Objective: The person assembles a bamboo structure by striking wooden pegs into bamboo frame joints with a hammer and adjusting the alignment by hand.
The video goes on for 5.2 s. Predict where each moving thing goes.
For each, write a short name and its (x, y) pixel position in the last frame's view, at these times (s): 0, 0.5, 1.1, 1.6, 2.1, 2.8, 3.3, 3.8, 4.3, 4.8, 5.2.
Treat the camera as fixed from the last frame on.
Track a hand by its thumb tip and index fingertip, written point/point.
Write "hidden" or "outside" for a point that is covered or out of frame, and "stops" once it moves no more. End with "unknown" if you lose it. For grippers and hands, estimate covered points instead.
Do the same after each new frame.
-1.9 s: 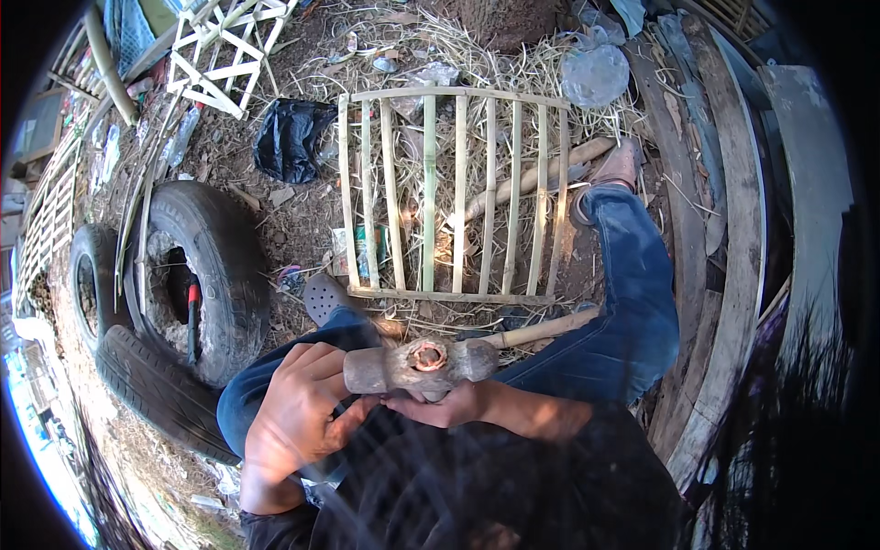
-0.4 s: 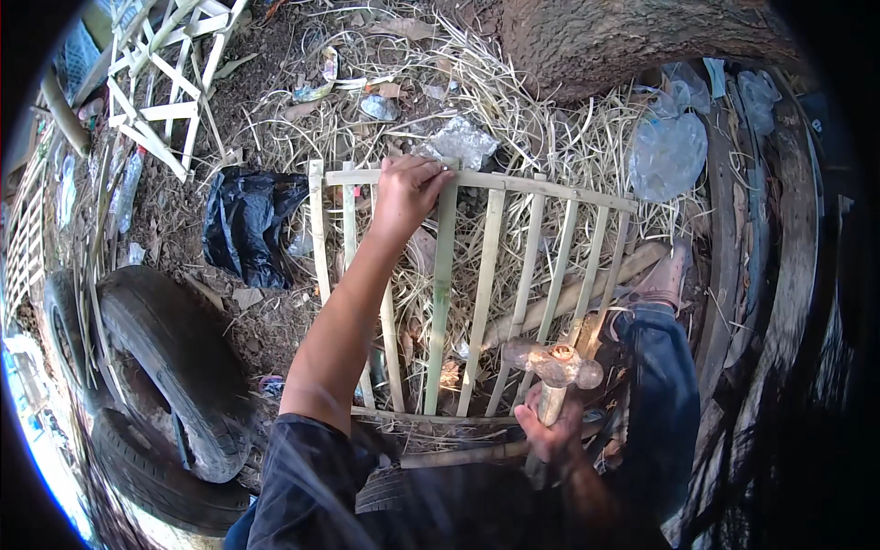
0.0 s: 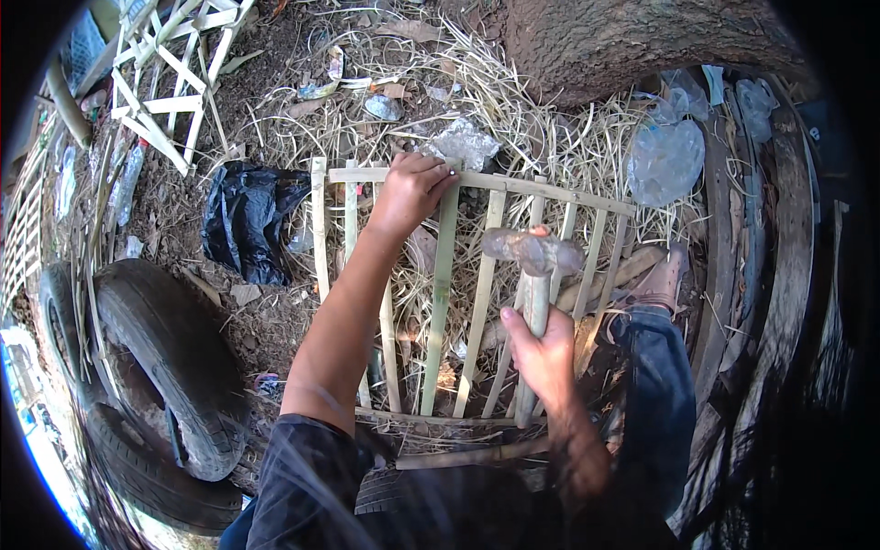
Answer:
hammer with pale handle: (535, 291) (515, 213) (498, 212) (494, 200) (496, 204) (511, 204) (502, 202) (495, 199) (534, 204) (479, 200) (508, 211)
left hand: (454, 179)/(450, 171) (458, 181)/(455, 173) (455, 184)/(451, 182) (459, 181)/(453, 179) (459, 182)/(452, 181) (460, 183)/(452, 179) (464, 205)/(408, 166) (466, 211)/(409, 164) (463, 224)/(407, 168) stops
right hand: (507, 315)/(512, 329) (494, 231)/(502, 243) (487, 232)/(501, 242) (489, 221)/(504, 228) (488, 221)/(502, 229) (489, 219)/(503, 221) (485, 221)/(499, 226) (487, 218)/(506, 222) (490, 218)/(507, 220) (470, 220)/(490, 222) (476, 221)/(498, 224)

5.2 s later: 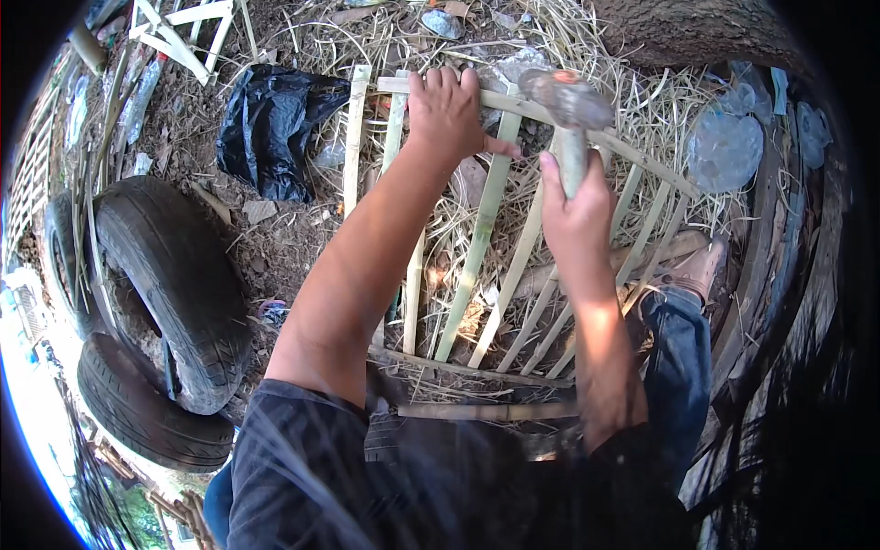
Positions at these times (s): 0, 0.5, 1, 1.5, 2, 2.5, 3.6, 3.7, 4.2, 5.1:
hammer with pale handle: (571, 148) (594, 148) (579, 137) (555, 130) (541, 121) (560, 124) (575, 424) (516, 430) (460, 404) (459, 401)
slatted bamboo frame: (498, 227) (498, 226) (496, 230) (498, 233) (491, 234) (490, 226) (512, 261) (512, 261) (512, 261) (496, 237)
left hand: (507, 155)/(456, 84) (508, 160)/(454, 84) (506, 149)/(449, 75) (506, 156)/(450, 80) (502, 155)/(448, 81) (503, 155)/(448, 75) (305, 502)/(258, 448) outside/(300, 523) (342, 546)/(314, 520) outside/(330, 522)
right hand: (535, 152)/(556, 162) (548, 151)/(563, 161) (547, 141)/(563, 150) (548, 140)/(561, 147) (544, 142)/(556, 150) (542, 144)/(556, 146) (555, 403)/(570, 395) (505, 408)/(522, 395) (453, 390)/(452, 377) (462, 245)/(482, 227)

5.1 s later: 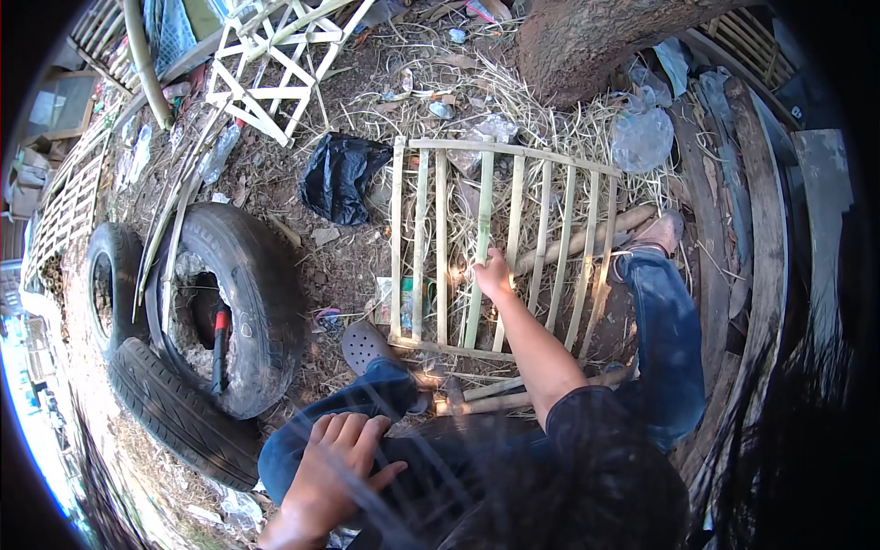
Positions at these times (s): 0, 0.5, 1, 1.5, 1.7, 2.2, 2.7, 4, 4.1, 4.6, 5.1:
slatted bamboo frame: (500, 250) (511, 249) (519, 244) (516, 236) (515, 236) (517, 234) (515, 235) (514, 229) (516, 223) (519, 224) (514, 238)
left hand: (403, 471)/(384, 426) (461, 266)/(432, 263) (467, 247)/(449, 234) (479, 192)/(479, 166) (477, 188)/(480, 168) (483, 187)/(481, 168) (482, 185)/(482, 170) (481, 170)/(477, 144) (478, 162)/(477, 137) (474, 217)/(457, 204) (478, 220)/(470, 215)
right hand: (477, 264)/(490, 250) (491, 263)/(494, 251) (486, 256)/(491, 253) (505, 167)/(507, 154) (512, 148)/(507, 143) (513, 161)/(510, 149) (516, 156)/(510, 149) (515, 154)/(511, 139) (522, 154)/(520, 138) (529, 156)/(531, 141) (515, 158)/(516, 145)

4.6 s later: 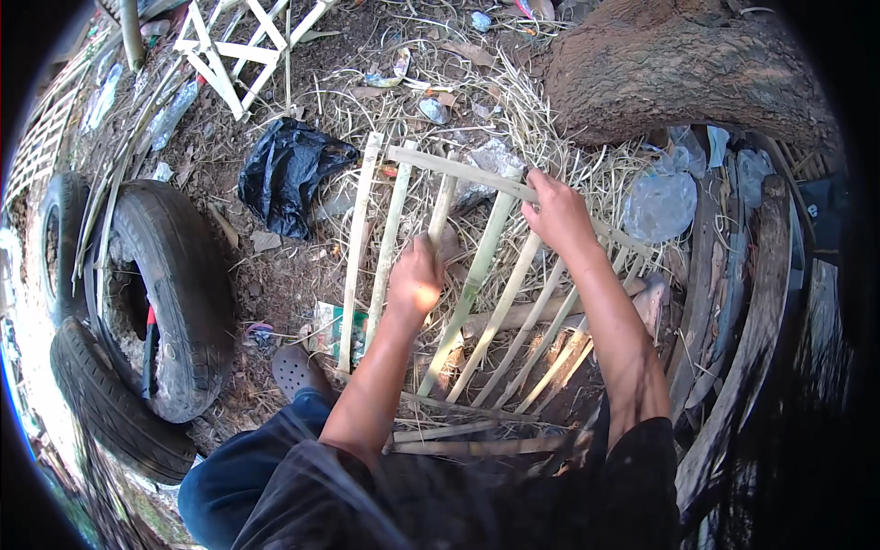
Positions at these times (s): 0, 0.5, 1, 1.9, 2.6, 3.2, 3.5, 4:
slatted bamboo frame: (492, 282) (483, 290) (480, 288) (481, 287) (477, 294) (482, 298) stops
left hand: (441, 258)/(426, 237) (446, 257)/(439, 248) (402, 237)/(378, 216) (409, 242)/(396, 225) (394, 304)/(376, 279) (370, 311)/(359, 291) (369, 311)/(357, 293) (392, 321)/(375, 310)
right hand: (528, 203)/(535, 186) (509, 195)/(515, 180) (504, 195)/(513, 182) (509, 198)/(518, 185) (509, 380)/(527, 360) (487, 391)/(503, 375) (485, 391)/(500, 377) (484, 392)/(497, 378)

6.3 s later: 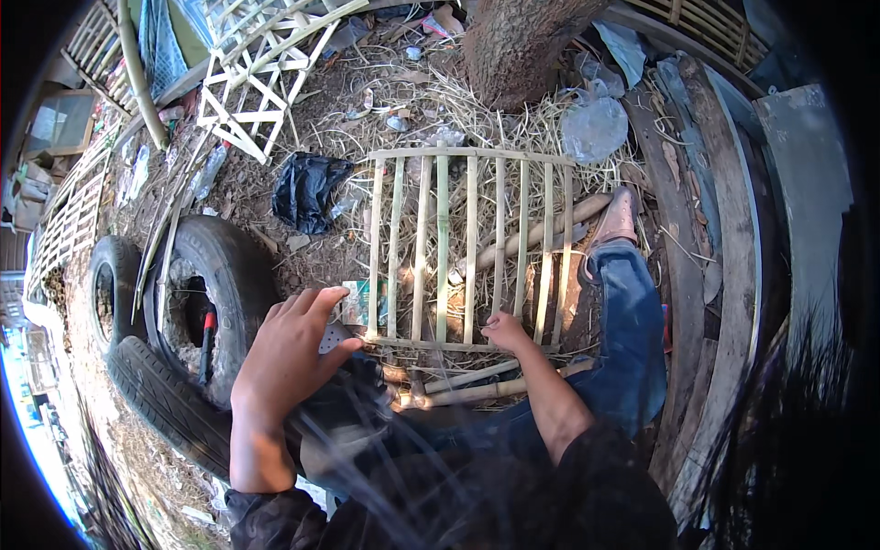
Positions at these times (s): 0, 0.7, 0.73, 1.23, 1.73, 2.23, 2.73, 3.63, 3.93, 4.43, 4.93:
left hand: (354, 342)/(341, 292) (308, 399)/(292, 346) (307, 400)/(292, 347) (303, 407)/(291, 350) (303, 409)/(290, 354) (294, 427)/(281, 370) (291, 429)/(279, 371) (290, 420)/(279, 367) (292, 419)/(277, 369) (292, 415)/(276, 367) (290, 391)/(274, 349)
right hand: (481, 332)/(489, 325) (437, 262)/(456, 243) (435, 260)/(453, 241) (415, 275)/(432, 259) (415, 277)/(431, 257) (395, 273)/(411, 262) (392, 276)/(406, 264) (411, 278)/(432, 260) (410, 279)/(431, 262) (431, 268)/(450, 251) (440, 266)/(455, 257)

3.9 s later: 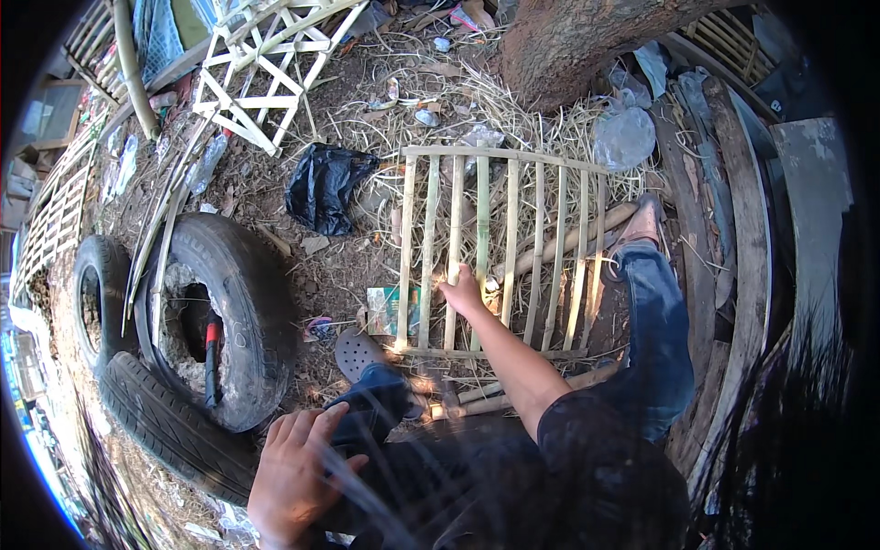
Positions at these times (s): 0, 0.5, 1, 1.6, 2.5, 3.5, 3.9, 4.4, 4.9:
slatted bamboo frame: (505, 253) (505, 254) (503, 254) (505, 253) (505, 253) (506, 254) (526, 268) (521, 270) (516, 269)
left hand: (362, 462)/(339, 408) (362, 458)/(337, 405) (355, 430)/(331, 384) (372, 426)/(351, 378) (376, 445)/(355, 395) (372, 451)/(351, 398) (369, 449)/(347, 396) (385, 443)/(368, 395) (437, 263)/(419, 253)
right hand: (439, 284)/(459, 266) (463, 273)/(482, 255) (471, 270)/(486, 261) (515, 298)/(517, 296) (514, 303)/(518, 299) (477, 282)/(490, 268) (505, 303)/(513, 288) (499, 299)/(509, 281) (492, 298)/(508, 272)

